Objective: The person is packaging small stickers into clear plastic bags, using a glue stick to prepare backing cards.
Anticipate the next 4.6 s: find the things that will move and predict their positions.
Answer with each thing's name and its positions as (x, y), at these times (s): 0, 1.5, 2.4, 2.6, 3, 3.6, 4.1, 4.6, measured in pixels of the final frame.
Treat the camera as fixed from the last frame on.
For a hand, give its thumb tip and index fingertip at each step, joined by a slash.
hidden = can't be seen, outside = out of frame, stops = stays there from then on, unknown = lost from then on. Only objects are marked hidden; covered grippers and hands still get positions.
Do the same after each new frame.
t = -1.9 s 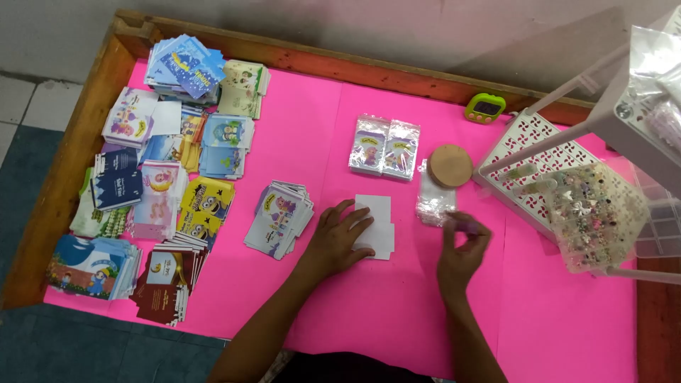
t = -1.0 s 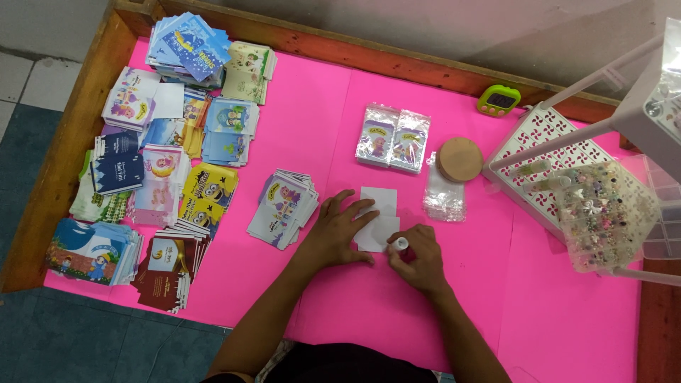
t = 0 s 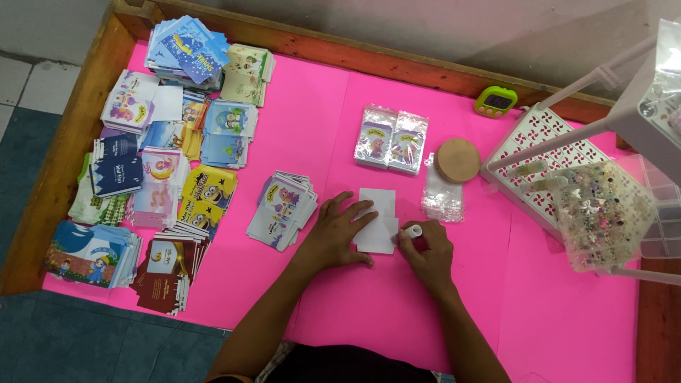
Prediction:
glue stick: (410, 233) (404, 228) (379, 252) (397, 246) (393, 246) (407, 229) (380, 251) (376, 250)
right hand: (401, 231)/(403, 229) (400, 230)/(402, 220) (368, 255)/(368, 244) (388, 246)/(389, 242) (384, 245)/(385, 239) (400, 230)/(406, 224) (374, 254)/(372, 244) (370, 253)/(369, 243)

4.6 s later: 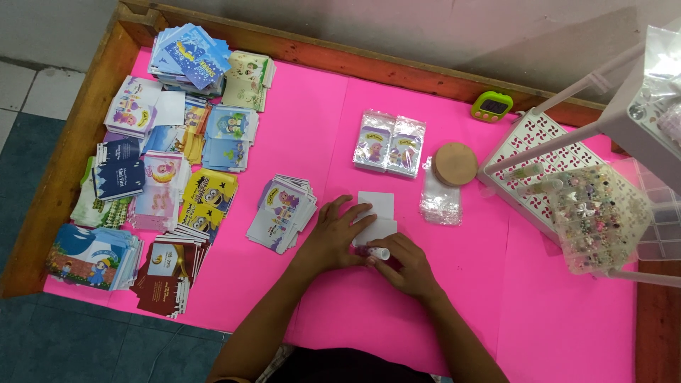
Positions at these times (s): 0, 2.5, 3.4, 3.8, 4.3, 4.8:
glue stick: (375, 252) (404, 287) (421, 232) (466, 207) (520, 212) (508, 207)
printed paper envelope with white inside: (376, 222) (383, 257) (383, 222) (384, 220) (386, 215) (385, 213)
left hand: (371, 263)/(374, 220) (362, 281)/(383, 250) (384, 266)/(382, 212) (382, 256)/(383, 216) (380, 247)/(371, 238) (374, 243)/(370, 237)
right hand: (369, 255)/(368, 245) (399, 279)/(393, 285) (412, 231)/(412, 226) (462, 217)/(466, 208) (499, 210)/(511, 204) (486, 214)/(533, 196)

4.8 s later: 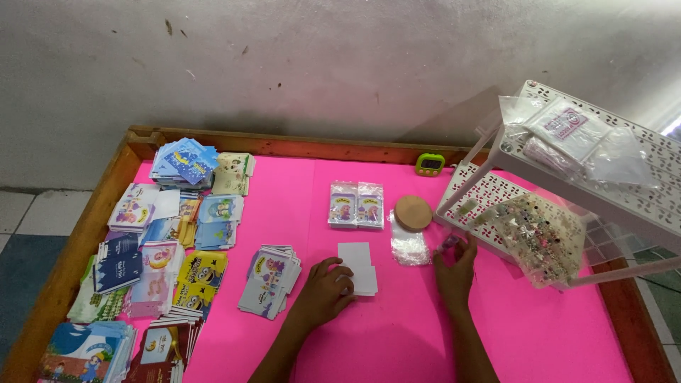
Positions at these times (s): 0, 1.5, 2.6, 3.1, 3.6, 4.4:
left hand: (354, 297)/(349, 291) (350, 294)/(353, 291) (345, 290)/(352, 291) (344, 293)/(352, 290) (344, 294)/(353, 292) (357, 290)/(356, 269)
right hand: (436, 253)/(467, 232) (359, 292)/(368, 288) (353, 296)/(366, 304) (371, 295)/(385, 299) (359, 295)/(368, 304) (376, 267)/(388, 275)

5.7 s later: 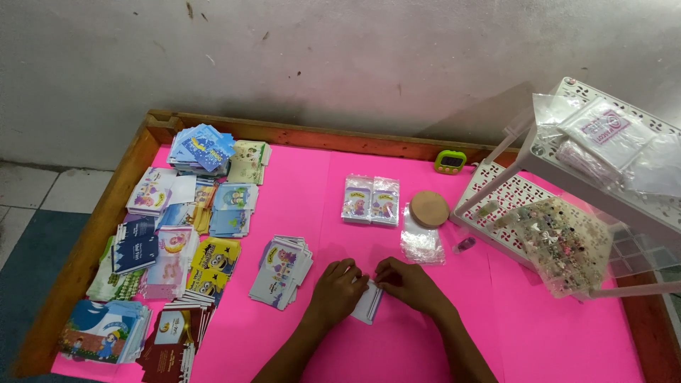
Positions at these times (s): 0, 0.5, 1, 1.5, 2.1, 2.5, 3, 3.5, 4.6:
left hand: (364, 283)/(364, 277) (364, 281)/(365, 277) (361, 281)/(367, 279) (358, 286)/(363, 287) (369, 287)/(367, 282) (370, 288)/(367, 284) (361, 288)/(366, 292) (370, 287)/(366, 289) (369, 286)/(369, 283)
right hand: (380, 286)/(376, 276) (380, 283)/(376, 273) (375, 275)/(380, 293) (377, 279)/(386, 291) (373, 276)/(382, 289) (386, 280)/(397, 290) (367, 272)/(384, 284) (371, 276)/(384, 285) (389, 281)/(404, 292)

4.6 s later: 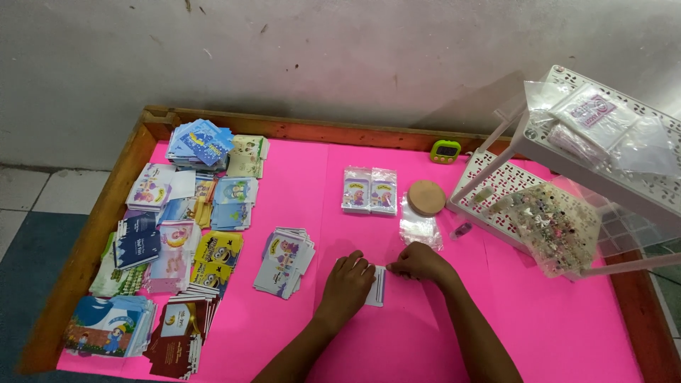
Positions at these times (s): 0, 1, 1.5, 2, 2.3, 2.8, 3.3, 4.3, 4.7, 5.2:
printed paper envelope with white inside: (372, 285) (369, 279) (361, 239) (373, 229) (369, 236) (374, 236) (366, 252) (369, 279) (370, 284) (355, 272)
left hand: (370, 274)/(370, 271) (373, 269)/(373, 263) (386, 274)/(372, 279) (376, 256)/(373, 262) (374, 260)/(370, 267) (375, 262)/(368, 271) (372, 261)/(362, 249) (369, 258)/(368, 260) (369, 259)/(369, 263) (352, 250)/(354, 253)
right hand: (389, 268)/(404, 278) (380, 263)/(383, 267) (388, 251)/(384, 240) (374, 252)/(376, 252) (375, 256)/(379, 258) (386, 248)/(389, 238) (393, 256)/(385, 247) (371, 265)/(368, 265) (373, 270)/(372, 271) (370, 276)/(371, 277)

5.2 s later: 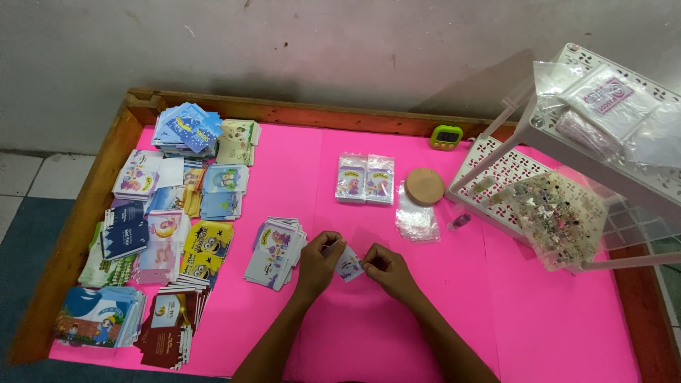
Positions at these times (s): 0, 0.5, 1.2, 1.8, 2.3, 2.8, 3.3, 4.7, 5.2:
printed paper envelope with white inside: (347, 263) (353, 247) (363, 271) (358, 271) (354, 255) (371, 237) (358, 262) (359, 273) (360, 261)
left hand: (343, 241)/(346, 244) (352, 243)/(352, 244) (359, 248)/(357, 243) (352, 247)/(350, 252) (339, 235)/(342, 240) (355, 244)/(347, 239) (361, 247)/(351, 231) (359, 252)/(359, 252) (351, 245)/(350, 239)
right hand: (363, 267)/(363, 268) (371, 249)/(362, 264) (365, 256)/(359, 262) (369, 261)/(367, 266) (368, 255)/(369, 243) (370, 248)/(380, 232) (365, 254)/(364, 247) (364, 255)/(361, 255) (376, 249)/(372, 248)

